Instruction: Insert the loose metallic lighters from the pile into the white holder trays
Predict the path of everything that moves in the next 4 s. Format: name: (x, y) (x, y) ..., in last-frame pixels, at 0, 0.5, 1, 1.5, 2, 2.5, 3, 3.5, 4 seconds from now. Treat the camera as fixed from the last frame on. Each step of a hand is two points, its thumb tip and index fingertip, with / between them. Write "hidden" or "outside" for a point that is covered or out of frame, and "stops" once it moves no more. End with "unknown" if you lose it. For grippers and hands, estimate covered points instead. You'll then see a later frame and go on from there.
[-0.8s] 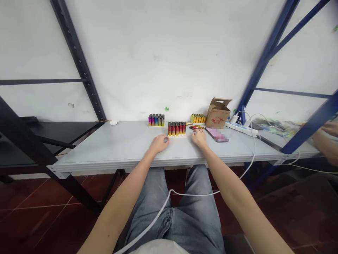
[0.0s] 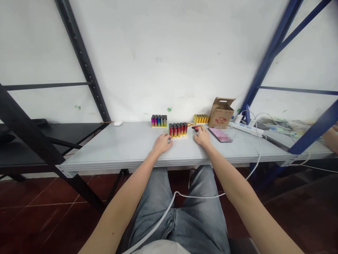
red metallic lighter with black top: (198, 129) (191, 136) (194, 129) (192, 129) (192, 130) (191, 132) (188, 133) (196, 131) (198, 128)
right hand: (196, 135)/(198, 128) (192, 137)/(190, 136) (191, 128)/(191, 130) (189, 126)/(190, 130) (193, 125)/(190, 132) (191, 128)/(191, 134) (189, 131)/(189, 134) (194, 128)/(194, 131) (208, 132)/(208, 130)

